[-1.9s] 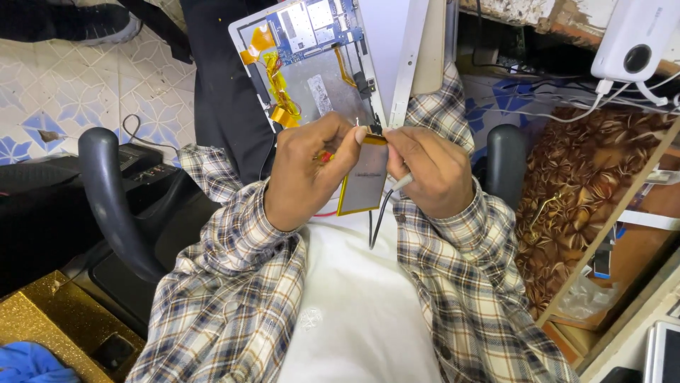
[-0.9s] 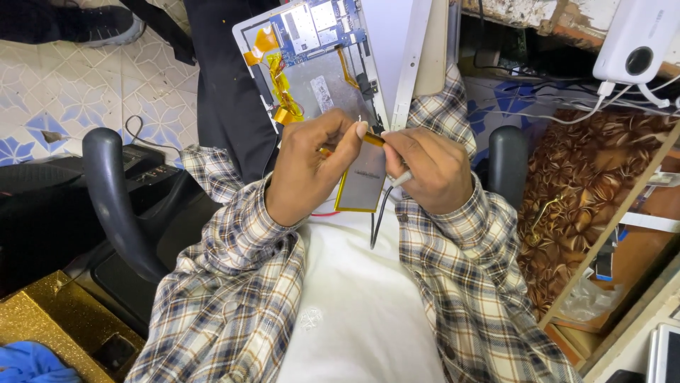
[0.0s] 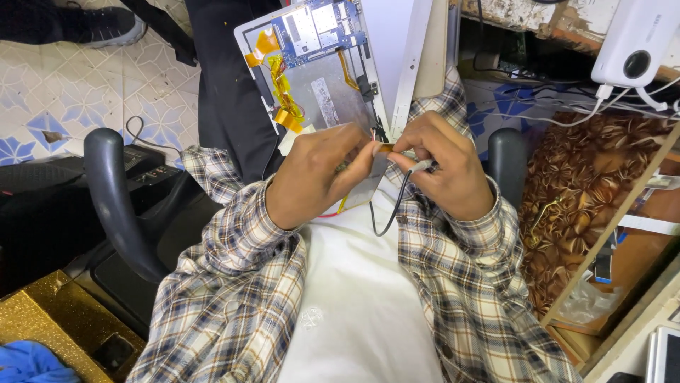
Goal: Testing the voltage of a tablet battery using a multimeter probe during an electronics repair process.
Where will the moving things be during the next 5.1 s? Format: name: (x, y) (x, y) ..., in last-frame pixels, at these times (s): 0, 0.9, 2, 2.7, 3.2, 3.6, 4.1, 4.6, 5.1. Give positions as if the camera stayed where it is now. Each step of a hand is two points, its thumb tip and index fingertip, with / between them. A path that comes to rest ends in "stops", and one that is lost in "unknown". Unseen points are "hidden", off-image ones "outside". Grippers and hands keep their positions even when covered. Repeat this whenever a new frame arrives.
flat silver tablet battery with yellow edges: (365, 181) (383, 152) (435, 148) (433, 146) (433, 145) (398, 161) (390, 195) (385, 196) (379, 191)
grey multimeter probe with black lead: (422, 166) (436, 170) (404, 214) (400, 210) (399, 209) (445, 198) (449, 228) (449, 226) (445, 220)
left hand: (375, 147)/(367, 157) (348, 114)/(358, 130) (390, 170)/(401, 139) (387, 163)/(401, 137) (385, 166)/(398, 140) (365, 155)/(380, 142) (362, 186)/(363, 168) (357, 175)/(357, 169) (354, 161)/(336, 175)
right hand: (393, 151)/(396, 146) (397, 157)/(400, 158) (414, 168)/(404, 186) (415, 168)/(402, 184) (407, 165)/(400, 183) (405, 164)/(426, 137) (404, 210)/(415, 205) (407, 211)/(410, 189) (405, 199)/(404, 189)

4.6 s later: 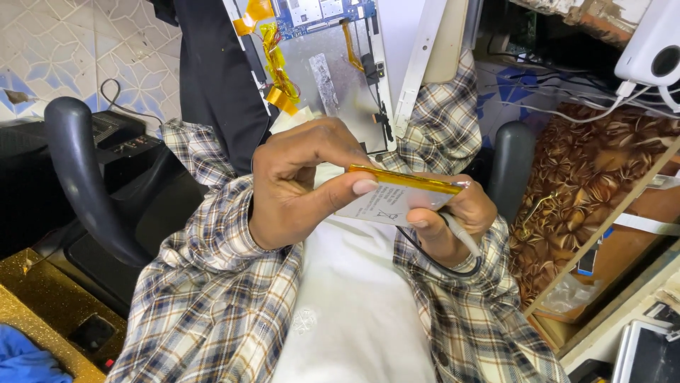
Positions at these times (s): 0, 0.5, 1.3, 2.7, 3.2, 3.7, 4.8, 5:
flat silver tablet battery with yellow edges: (395, 198) (389, 193) (392, 186) (400, 168) (404, 158) (398, 155) (410, 152) (410, 151)
grey multimeter probe with black lead: (459, 231) (456, 224) (429, 206) (427, 190) (418, 189) (409, 188) (413, 180) (413, 178)
left hand: (371, 180)/(369, 171) (367, 164)/(345, 176) (413, 163)/(417, 132) (415, 145)/(417, 125) (410, 141)/(409, 120) (395, 120)/(399, 115) (412, 130)/(412, 119) (410, 125)/(412, 118)
right hand: (416, 213)/(418, 187) (416, 200)/(412, 187) (398, 177)/(407, 187) (399, 160)/(405, 177) (402, 152)/(409, 174) (395, 149)/(401, 173) (400, 146)/(416, 168) (401, 145)/(415, 165)

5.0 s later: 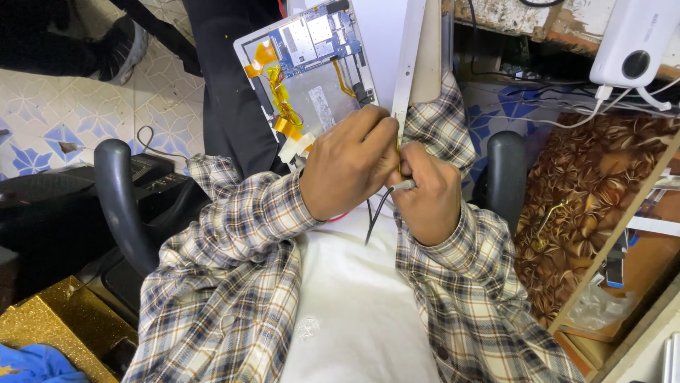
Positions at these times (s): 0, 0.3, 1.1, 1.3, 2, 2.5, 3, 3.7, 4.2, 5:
grey multimeter probe with black lead: (404, 185) (398, 186) (409, 182) (410, 182) (401, 189) (421, 183) (423, 181) (405, 188) (394, 207) (426, 197)
left hand: (393, 136)/(394, 130) (387, 129)/(384, 124) (396, 138)/(397, 121) (398, 137)/(397, 126) (396, 124)/(394, 121) (403, 131)/(408, 116) (408, 135)/(411, 119) (399, 138)/(394, 132) (400, 113)/(406, 115) (400, 136)/(412, 114)
right hand: (391, 157)/(404, 173) (390, 160)/(403, 176) (399, 152)/(405, 170) (398, 152)/(407, 173) (390, 157)/(406, 180) (397, 151)/(399, 165) (400, 151)/(401, 161) (398, 162)/(402, 159) (380, 171)/(389, 184) (397, 165)/(396, 162)

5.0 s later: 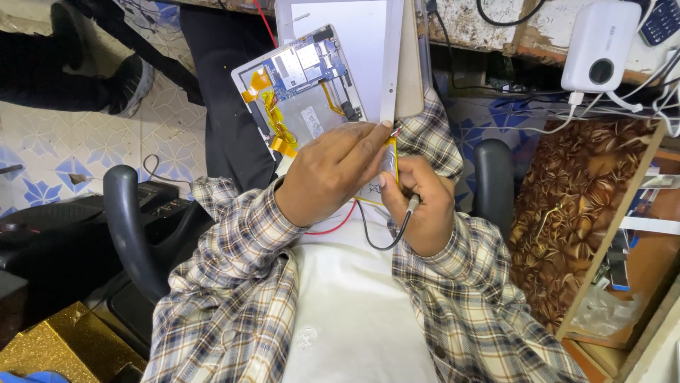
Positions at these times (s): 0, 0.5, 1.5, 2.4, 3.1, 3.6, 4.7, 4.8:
flat silver tablet battery with yellow edges: (380, 176) (381, 171) (380, 176) (390, 176) (387, 171) (384, 164) (395, 181) (387, 175)
grey multimeter probe with black lead: (413, 203) (414, 204) (429, 218) (442, 215) (440, 213) (440, 199) (457, 193) (454, 192)
strip of yellow tape: (390, 139) (389, 141) (390, 142) (310, 133) (329, 99) (351, 138) (362, 158) (354, 152)
left hand: (383, 147)/(392, 126) (380, 151)/(387, 131) (369, 141)/(370, 136) (262, 119)/(274, 118) (213, 107)/(205, 89) (376, 168)/(378, 174) (386, 183)/(369, 202) (382, 176)/(364, 197)
right hand: (384, 174)/(383, 172) (385, 173)/(384, 169) (397, 178)/(394, 176) (414, 185)/(415, 175) (410, 183)/(410, 177) (419, 155)/(411, 150) (447, 147)/(447, 144) (441, 148)/(440, 143)

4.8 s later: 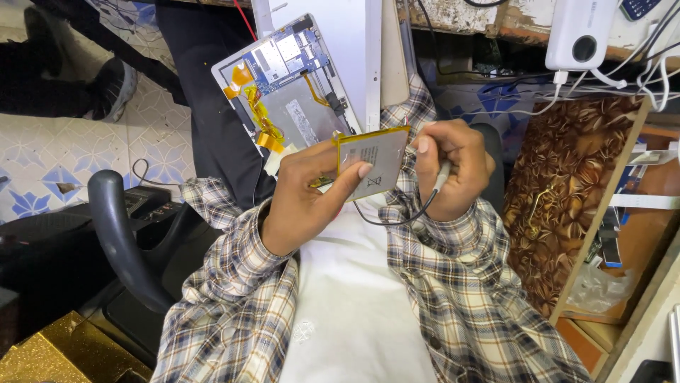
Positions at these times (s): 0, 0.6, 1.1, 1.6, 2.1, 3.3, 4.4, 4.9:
flat silver tablet battery with yellow edges: (374, 163) (379, 160) (369, 152) (366, 151) (361, 158) (287, 107) (270, 110) (264, 103)
grey multimeter probe with black lead: (442, 176) (424, 176) (441, 182) (431, 183) (472, 148) (471, 215) (375, 66) (360, 51)
strip of yellow tape: (339, 140) (359, 158) (367, 164) (374, 171) (411, 134) (410, 185) (345, 75) (342, 76)
left hand: (368, 163)/(351, 186) (374, 177)/(359, 190) (351, 161)/(363, 148) (361, 160)/(374, 150) (368, 167)/(375, 158) (275, 105)/(273, 101) (256, 107)/(259, 108) (249, 100)/(253, 104)
right hand: (426, 132)/(425, 127) (409, 125)/(404, 121) (407, 159)/(408, 132) (382, 159)/(383, 161) (440, 107)/(438, 114) (444, 176)/(444, 177) (356, 51)/(364, 54) (349, 41)/(361, 23)

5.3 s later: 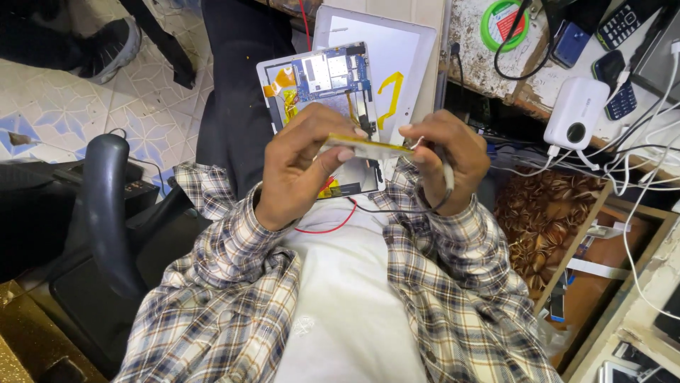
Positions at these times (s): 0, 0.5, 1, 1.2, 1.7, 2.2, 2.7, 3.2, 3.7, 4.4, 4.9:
flat silver tablet battery with yellow edges: (367, 148) (378, 174) (371, 163) (377, 160) (381, 164) (385, 172) (387, 175) (394, 177) (390, 190) (388, 193) (396, 202)
grey multimeter probe with black lead: (447, 174) (445, 246) (429, 236) (428, 225) (428, 238) (430, 246) (433, 250) (450, 234) (457, 214) (441, 218) (450, 208)
left hand: (352, 149)/(359, 137) (387, 208)/(390, 211) (384, 206)/(394, 202) (383, 204)/(398, 196) (388, 203)/(398, 199) (383, 215)/(400, 208) (382, 220)/(402, 213) (382, 196)/(397, 194) (375, 182)/(382, 165) (371, 175)/(376, 173) (371, 172)/(371, 177)
right hand: (413, 155)/(402, 127) (413, 208)/(432, 207) (411, 184)/(419, 197) (419, 179)/(419, 188) (432, 184)/(425, 199) (439, 194)/(434, 209) (432, 209)/(437, 215) (426, 189)/(444, 189) (426, 184)/(433, 157) (407, 190)/(401, 192) (408, 184)/(399, 197)

